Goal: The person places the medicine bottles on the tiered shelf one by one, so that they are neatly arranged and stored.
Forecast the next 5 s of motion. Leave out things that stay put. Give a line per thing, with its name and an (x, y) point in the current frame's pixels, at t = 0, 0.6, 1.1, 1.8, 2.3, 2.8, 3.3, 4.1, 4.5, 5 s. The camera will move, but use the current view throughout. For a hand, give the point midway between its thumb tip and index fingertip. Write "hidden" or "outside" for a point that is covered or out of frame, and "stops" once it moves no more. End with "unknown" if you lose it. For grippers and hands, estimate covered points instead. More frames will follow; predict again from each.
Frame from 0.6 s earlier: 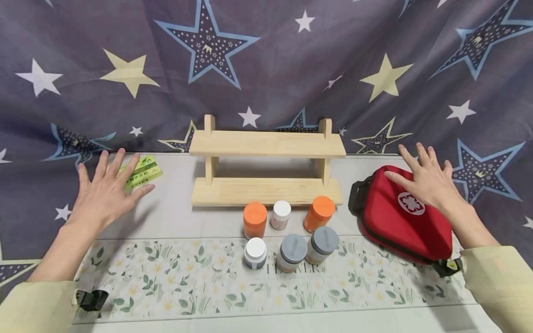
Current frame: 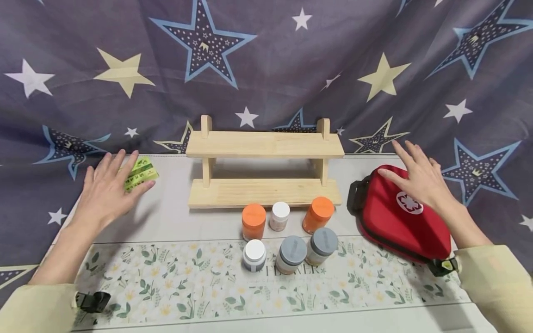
tall orange medicine bottle: (318, 214) (318, 214) (318, 214) (318, 214) (320, 205) (319, 179) (295, 147) (247, 116) (233, 121) (230, 123)
left hand: (141, 164) (164, 168) (187, 181) (194, 189) stops
right hand: (381, 156) (353, 168) (326, 190) (314, 209) (318, 196) (318, 167) (292, 133) (241, 101) (226, 108) (227, 110)

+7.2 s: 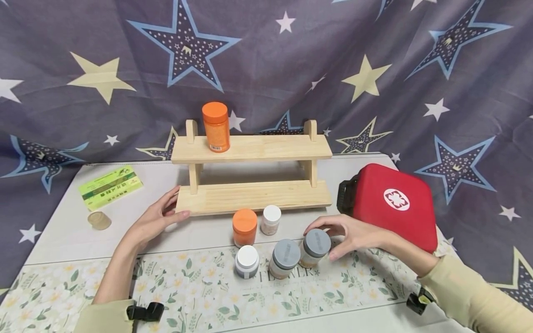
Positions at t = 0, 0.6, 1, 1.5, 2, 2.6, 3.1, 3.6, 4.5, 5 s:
gray-capped medicine bottle: (315, 248) (315, 246) (315, 228) (308, 184) (288, 147) (263, 127) (257, 127) stops
right hand: (311, 243) (310, 240) (311, 221) (304, 177) (284, 138) (259, 116) (252, 116) (256, 117) (279, 167) (274, 196)

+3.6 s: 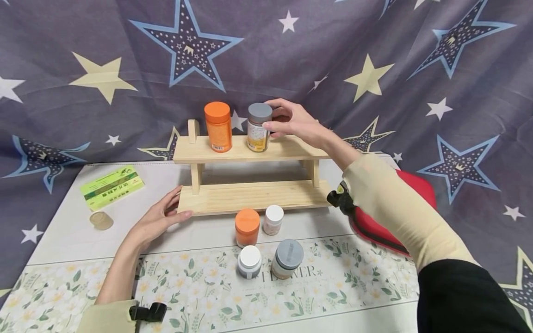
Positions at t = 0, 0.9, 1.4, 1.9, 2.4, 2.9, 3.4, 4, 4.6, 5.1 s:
small white medicine bottle: (273, 219) (273, 219) (273, 219) (273, 219) (273, 220) (277, 214) (288, 190) (299, 159) (299, 137) (298, 133)
right hand: (258, 117) (281, 167) (276, 196) (272, 209) (267, 216) (272, 209) (283, 184) (295, 151) (294, 128) (292, 124)

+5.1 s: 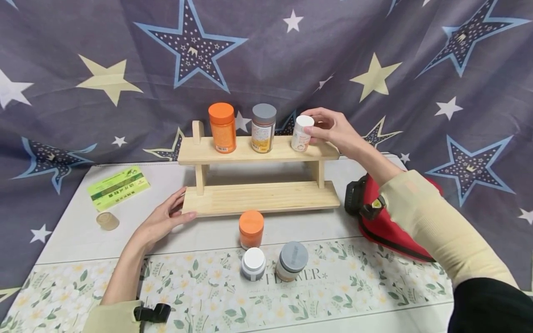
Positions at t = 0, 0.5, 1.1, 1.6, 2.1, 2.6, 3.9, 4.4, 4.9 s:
gray-capped medicine bottle: (291, 261) (291, 261) (291, 261) (291, 261) (291, 261) (292, 260) (287, 195) (265, 176) (240, 172)
right hand: (297, 124) (302, 122) (306, 164) (294, 213) (288, 246) (286, 257) (283, 185) (260, 165) (234, 162)

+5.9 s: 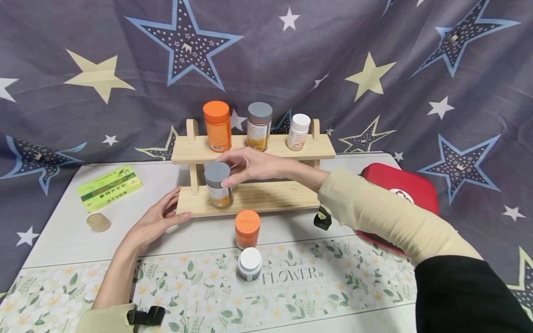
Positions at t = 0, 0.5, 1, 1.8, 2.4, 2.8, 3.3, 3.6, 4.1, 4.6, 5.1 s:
short orange medicine bottle: (247, 228) (247, 228) (247, 228) (247, 228) (247, 228) (247, 228) (246, 229) (246, 229) (247, 227) (254, 219) (261, 203)
right hand: (214, 177) (215, 179) (216, 175) (254, 183) (254, 200) (248, 214) (243, 221) (243, 221) (243, 220) (251, 209) (258, 193)

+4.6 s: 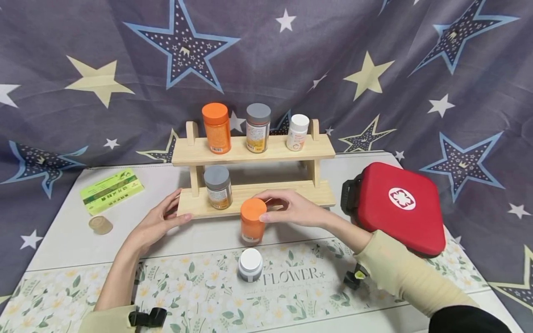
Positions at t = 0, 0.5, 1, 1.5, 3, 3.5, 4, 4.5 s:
short orange medicine bottle: (253, 220) (260, 204) (263, 189) (259, 185) stops
right hand: (251, 210) (257, 194) (260, 180) (256, 175) (271, 192) (259, 226) (244, 253) (239, 263)

